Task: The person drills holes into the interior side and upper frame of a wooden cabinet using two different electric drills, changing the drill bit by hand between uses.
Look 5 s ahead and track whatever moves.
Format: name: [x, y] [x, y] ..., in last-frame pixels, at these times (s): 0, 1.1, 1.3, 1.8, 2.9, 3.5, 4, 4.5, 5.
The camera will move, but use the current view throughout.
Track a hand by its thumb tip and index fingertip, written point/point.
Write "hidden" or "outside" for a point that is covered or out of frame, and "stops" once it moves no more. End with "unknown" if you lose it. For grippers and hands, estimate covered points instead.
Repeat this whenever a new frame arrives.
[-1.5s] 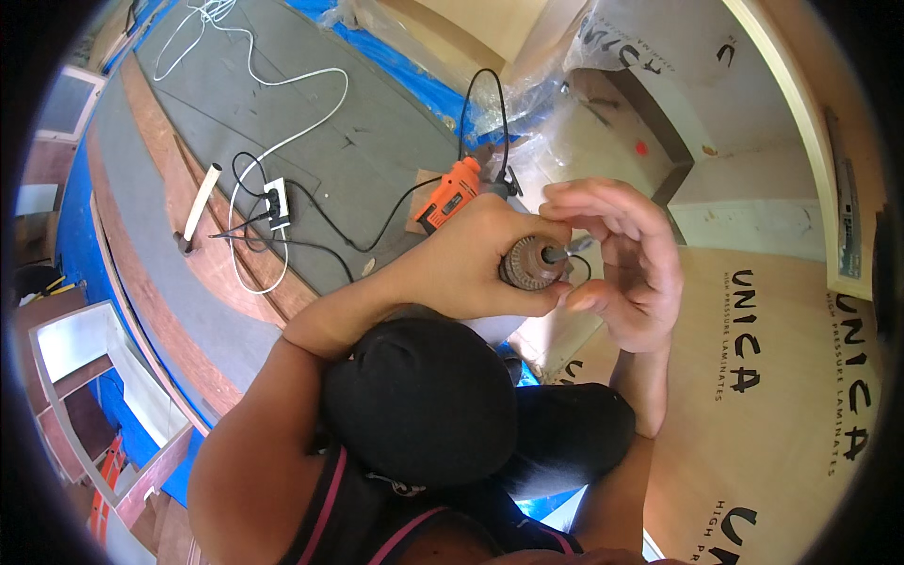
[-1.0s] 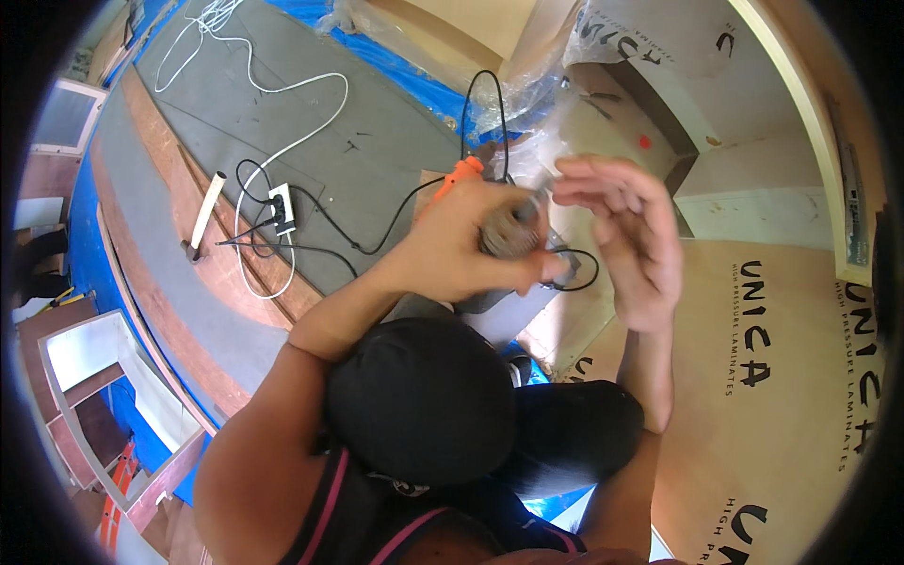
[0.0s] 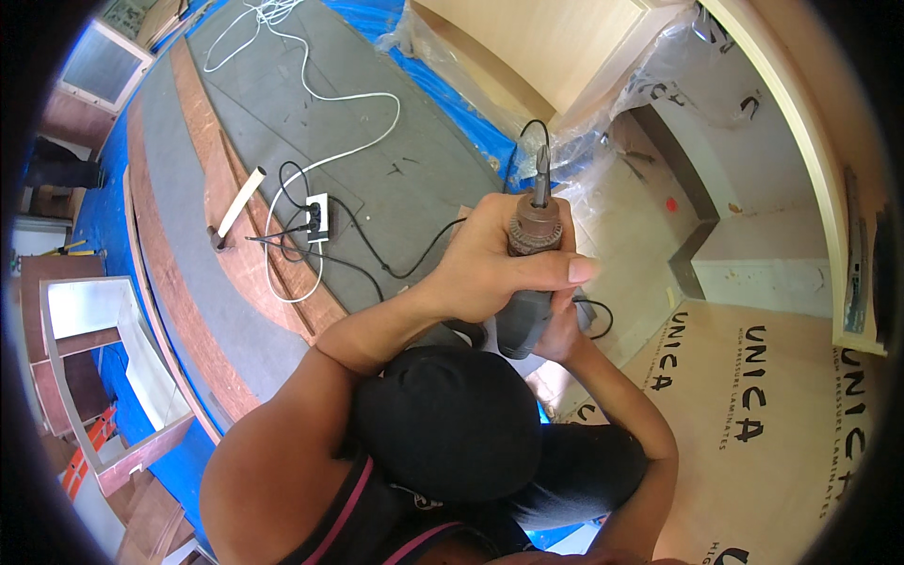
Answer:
gray electric drill: [527, 294] [384, 265] [333, 295] [366, 292] [478, 328] [469, 331] [499, 333] [697, 377] [749, 423]
long dark screw: hidden hidden hidden [565, 285] [573, 239] [558, 258] [596, 244] [815, 295] hidden
left hand: [588, 271]/[552, 270] [304, 173]/[377, 166] [294, 208]/[343, 223] [350, 195]/[370, 218] [552, 307]/[541, 299] [549, 310]/[549, 292] [568, 313]/[563, 296] [791, 352]/[778, 331] [832, 386]/[816, 380]
right hand: [501, 326]/[530, 257] [594, 273]/[600, 265] [551, 289]/[558, 280] [557, 284]/[559, 283] [565, 251]/[558, 243] [564, 256]/[556, 245] [590, 263]/[582, 245] [621, 438]/[691, 367] [697, 423]/[730, 436]

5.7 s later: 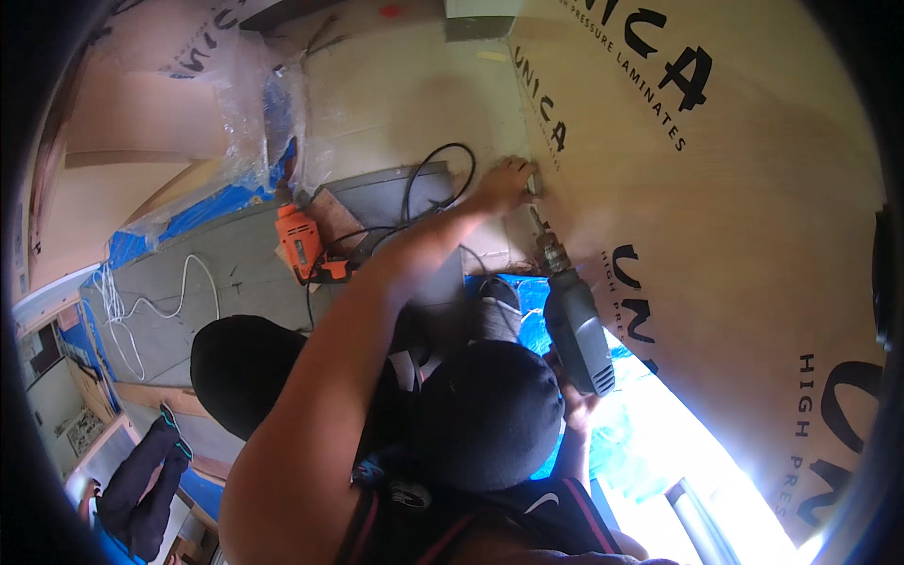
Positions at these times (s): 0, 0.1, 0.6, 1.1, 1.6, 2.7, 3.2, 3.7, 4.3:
gray electric drill: [576, 322] [576, 329] [586, 265] [601, 219] [600, 214] [586, 206] [636, 97] outside hidden
long dark screw: hidden hidden [488, 101] [518, 17] outside outside outside hidden hidden
left hand: [534, 197]/[537, 175] [537, 202]/[537, 180] [493, 101]/[496, 102] outside/[535, 15] outside outside outside unknown
right hand: [563, 369]/[583, 339] [558, 378]/[582, 344] [555, 321]/[565, 281] [563, 294]/[563, 246] [566, 291]/[573, 245] [548, 275]/[569, 235] [568, 180]/[616, 136] outside outside

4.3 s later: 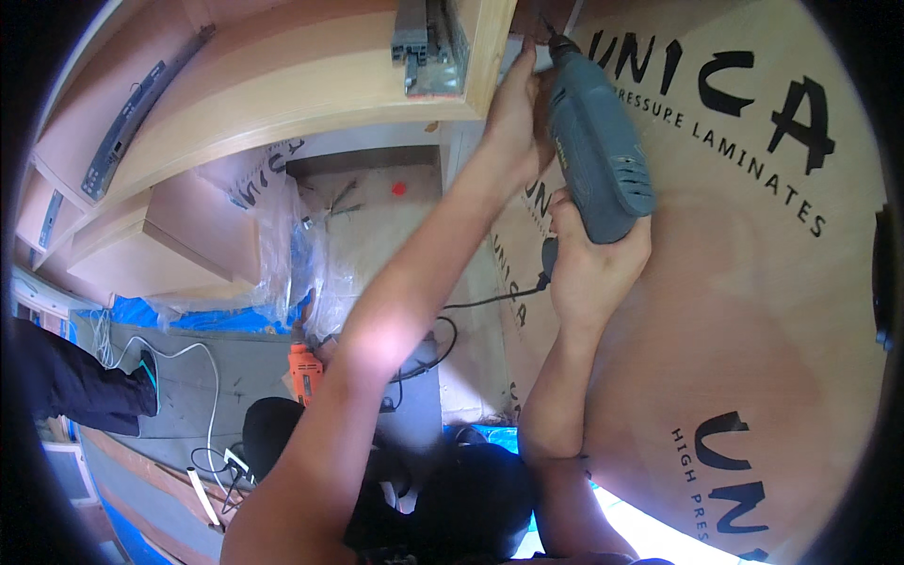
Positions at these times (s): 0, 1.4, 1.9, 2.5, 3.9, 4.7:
gray electric drill: [596, 141] [591, 100] [579, 103] [578, 102] [538, 339] [305, 423]
left hand: [546, 49]/[584, 59] [579, 63]/[602, 93] [561, 58]/[593, 89] [573, 52]/[590, 82] [512, 86]/[517, 33] [280, 399]/[308, 391]
right hand: [564, 202]/[615, 162] [572, 168]/[616, 121] [562, 159]/[611, 107] [562, 148]/[607, 99] [527, 394]/[543, 365] [365, 433]/[334, 399]

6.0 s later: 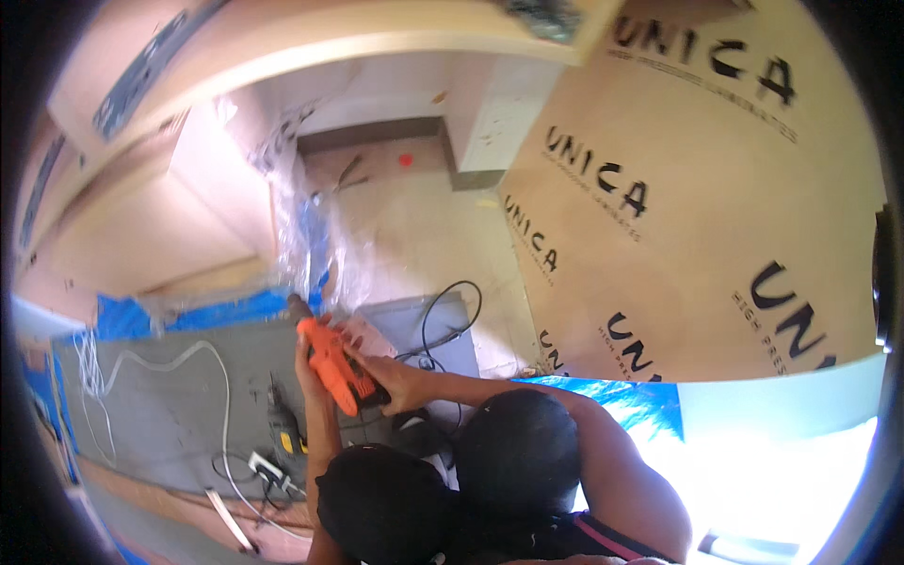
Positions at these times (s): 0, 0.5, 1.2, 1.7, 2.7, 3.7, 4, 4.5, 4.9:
orange electric drill: [332, 364] [591, 304] [641, 141] [599, 92] [620, 63] [607, 65] [599, 63] [589, 57] [598, 108]
left hand: [306, 338]/[331, 323] [585, 337]/[579, 277] [594, 79]/[623, 100] [539, 47]/[580, 65] [625, 148]/[596, 104] [622, 148]/[590, 99] [617, 147]/[588, 99] [609, 137]/[583, 98] [551, 138]/[536, 116]
right hand: [385, 405]/[359, 334] [457, 360]/[471, 294] [572, 214]/[598, 169] [573, 151]/[610, 108] [577, 132]/[596, 97] [577, 134]/[599, 93] [574, 131]/[596, 92] [572, 122]/[592, 85] [580, 182]/[609, 132]

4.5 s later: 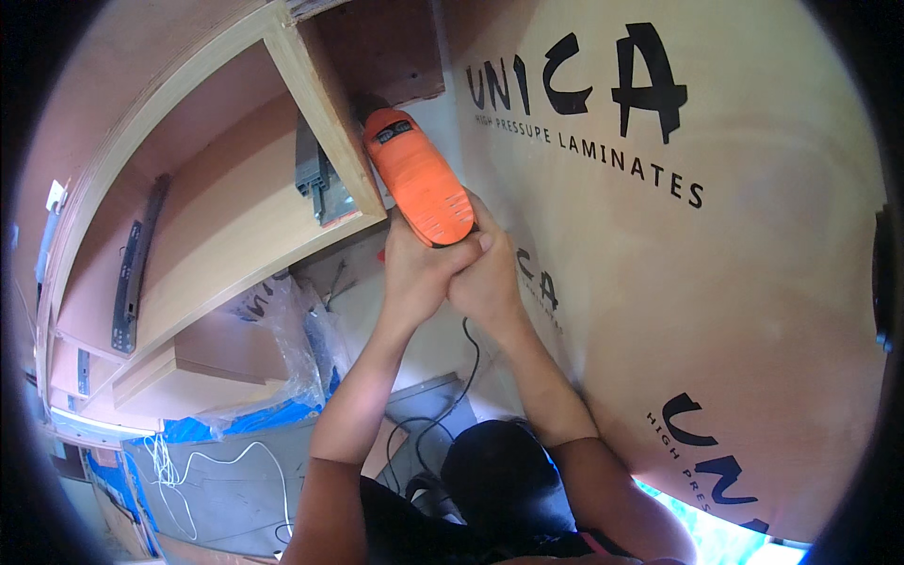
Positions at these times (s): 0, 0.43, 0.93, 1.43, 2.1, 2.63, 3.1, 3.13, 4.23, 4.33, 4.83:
gray electric drill: hidden hidden hidden hidden [321, 496] [335, 506] [328, 506] [322, 501] [420, 340] [445, 334] [509, 361]
orange electric drill: [417, 175] [445, 229] [499, 311] [488, 332] [454, 358] [423, 400] [418, 425] stops
left hand: [484, 244]/[451, 204] [422, 273]/[422, 235] [382, 139]/[361, 119] [389, 146]/[357, 118] [325, 377]/[331, 355] [342, 499]/[320, 499] [342, 496]/[316, 495] [338, 494]/[312, 493] [310, 462]/[305, 460] [305, 462]/[301, 463] [365, 305]/[381, 302]
right hand: [438, 247]/[453, 185] [465, 306]/[486, 235] [500, 379]/[502, 347] [494, 382]/[498, 362] [480, 392]/[475, 361] [457, 407]/[440, 382] [465, 422]/[435, 403] [466, 423]/[435, 403] [451, 390]/[448, 368] [465, 383]/[464, 363] [514, 423]/[510, 392]

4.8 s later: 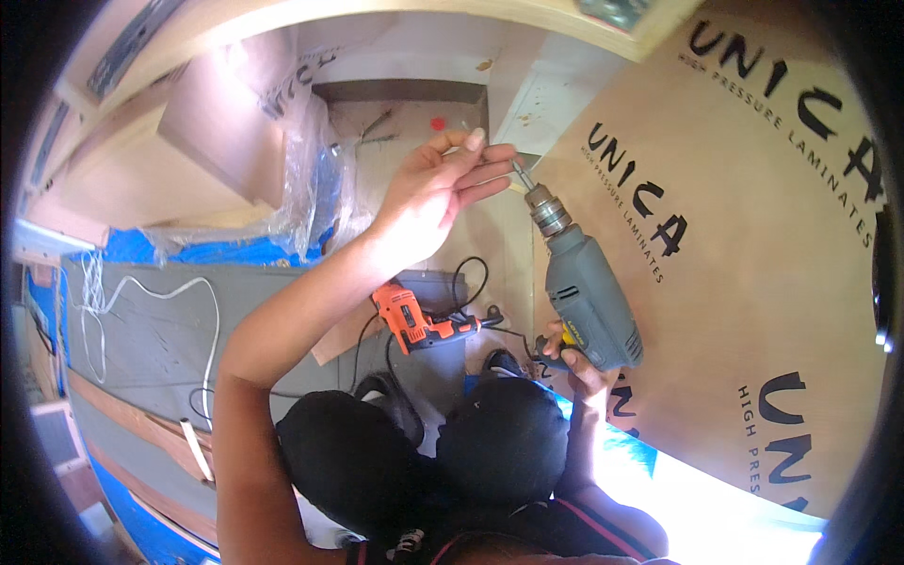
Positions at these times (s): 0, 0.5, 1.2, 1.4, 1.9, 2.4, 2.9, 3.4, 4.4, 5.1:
gray electric drill: [586, 290] [603, 293] [582, 288] [599, 259] [653, 139] [657, 113] [666, 105] [737, 97] [740, 78] [755, 105]
long dark screw: [473, 141] [554, 133] [570, 114] [599, 85] [612, 3] hidden hidden hidden hidden hidden
left hand: [482, 143]/[500, 151] [555, 121]/[572, 137] [574, 107]/[584, 125] [598, 80]/[609, 94] outside outside outside [638, 83]/[679, 85] [671, 118]/[674, 79] [621, 94]/[639, 56]
right hand: [573, 359]/[570, 322] [576, 347]/[588, 318] [563, 339]/[573, 322] [564, 315]/[593, 280] [597, 206]/[640, 168] [599, 181]/[637, 142] [602, 173]/[639, 136] [635, 157]/[671, 123] [643, 127]/[669, 108] [626, 124]/[651, 99]

